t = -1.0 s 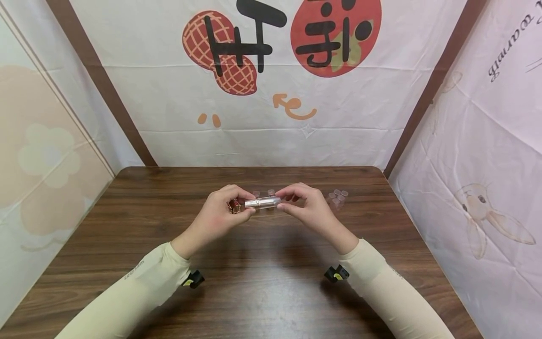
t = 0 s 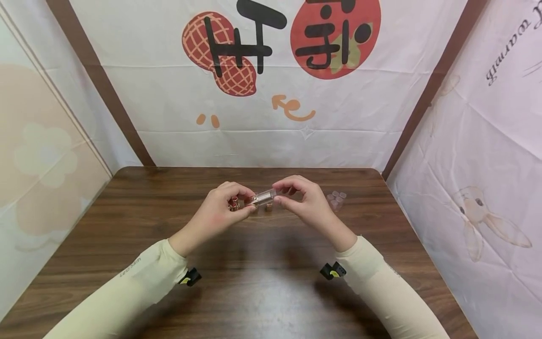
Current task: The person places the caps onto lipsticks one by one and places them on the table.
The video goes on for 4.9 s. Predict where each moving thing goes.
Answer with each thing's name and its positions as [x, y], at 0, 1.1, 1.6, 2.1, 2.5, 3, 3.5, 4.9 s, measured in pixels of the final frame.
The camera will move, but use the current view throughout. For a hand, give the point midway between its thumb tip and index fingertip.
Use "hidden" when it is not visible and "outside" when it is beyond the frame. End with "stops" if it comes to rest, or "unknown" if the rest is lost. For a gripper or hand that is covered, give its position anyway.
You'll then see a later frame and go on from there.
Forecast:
rose-gold lipstick tube: [260, 200] [265, 207] [278, 201] [283, 201] stops
clear lipstick cap: [266, 196] [267, 197] [279, 191] [284, 192] [283, 192] [283, 194] stops
left hand: [244, 205] [252, 212] [227, 205] [210, 202] [208, 205] [211, 208] [210, 209] [204, 211]
right hand: [263, 194] [257, 193] [265, 188] [270, 190] [272, 190] [272, 193] [273, 193] [311, 185]

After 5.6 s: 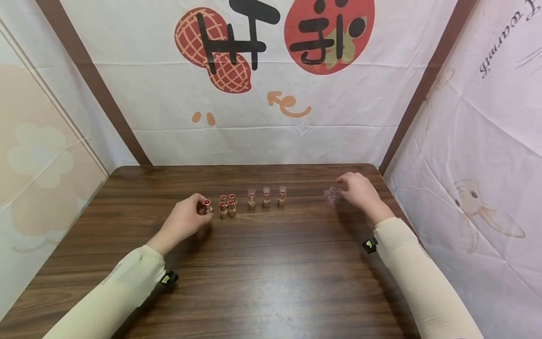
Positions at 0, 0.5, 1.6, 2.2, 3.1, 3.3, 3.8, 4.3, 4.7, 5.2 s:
rose-gold lipstick tube: [207, 206] [210, 205] [220, 200] [226, 201] [234, 202] [236, 201] [242, 202] [249, 203] stops
clear lipstick cap: [340, 188] [340, 189] [327, 179] [303, 182] [275, 190] [272, 194] [268, 199] [267, 200] [264, 201] [262, 203]
left hand: [198, 210] [200, 210] [207, 205] [214, 206] [223, 206] [225, 206] [229, 206] [235, 206] stops
right hand: [328, 186] [328, 189] [322, 177] [299, 180] [271, 188] [268, 191] [265, 198] [264, 200] [261, 202] [260, 204]

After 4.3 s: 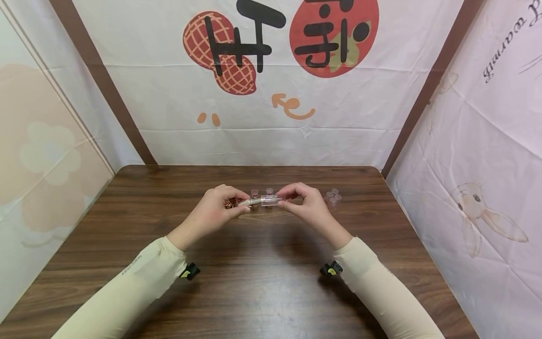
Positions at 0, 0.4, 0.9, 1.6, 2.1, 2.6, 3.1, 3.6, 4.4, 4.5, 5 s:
clear lipstick cap: [270, 200] [267, 201] [266, 202] [267, 196] [263, 192] [256, 196] [253, 202] stops
left hand: [239, 205] [240, 206] [242, 206] [241, 202] [244, 205] [244, 211] [223, 206] [215, 207] [214, 212] stops
right hand: [267, 200] [264, 202] [263, 204] [263, 195] [257, 190] [247, 193] [242, 197] [243, 197] [240, 202] stops

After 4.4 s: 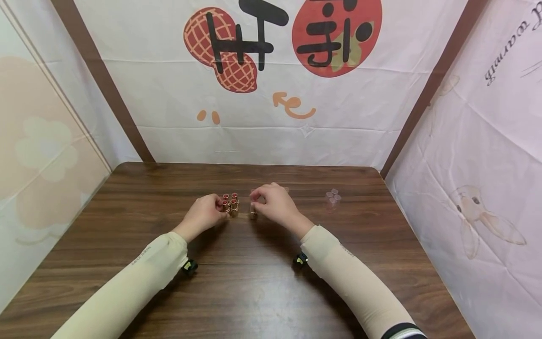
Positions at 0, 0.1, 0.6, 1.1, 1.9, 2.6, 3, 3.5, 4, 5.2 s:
right hand: [240, 201] [240, 201] [241, 202] [251, 199] [265, 202] [276, 194] [282, 191] [298, 188] [314, 194] [322, 200]

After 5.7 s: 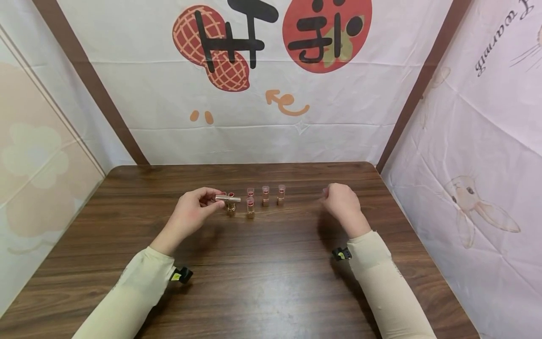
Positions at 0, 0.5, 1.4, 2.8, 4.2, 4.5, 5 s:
rose-gold lipstick tube: [228, 199] [232, 197] [245, 202] [252, 208] [260, 209] [265, 206] [268, 207]
clear lipstick cap: [324, 195] [299, 194] [276, 198] [263, 206] [265, 202] [267, 199] [269, 200]
left hand: [212, 200] [215, 199] [227, 207] [235, 211] [234, 213] [214, 200] [209, 197]
right hand: [314, 199] [294, 194] [271, 198] [257, 207] [260, 200] stops

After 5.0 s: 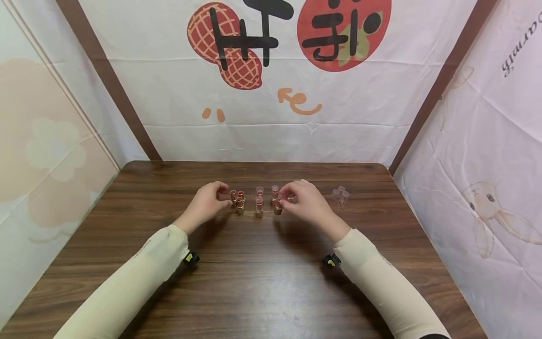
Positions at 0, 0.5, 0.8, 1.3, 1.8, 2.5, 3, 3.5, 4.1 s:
right hand: [270, 199] [266, 200] [266, 201] [266, 200] [273, 196] [314, 186] [335, 189] [339, 195] [334, 197]

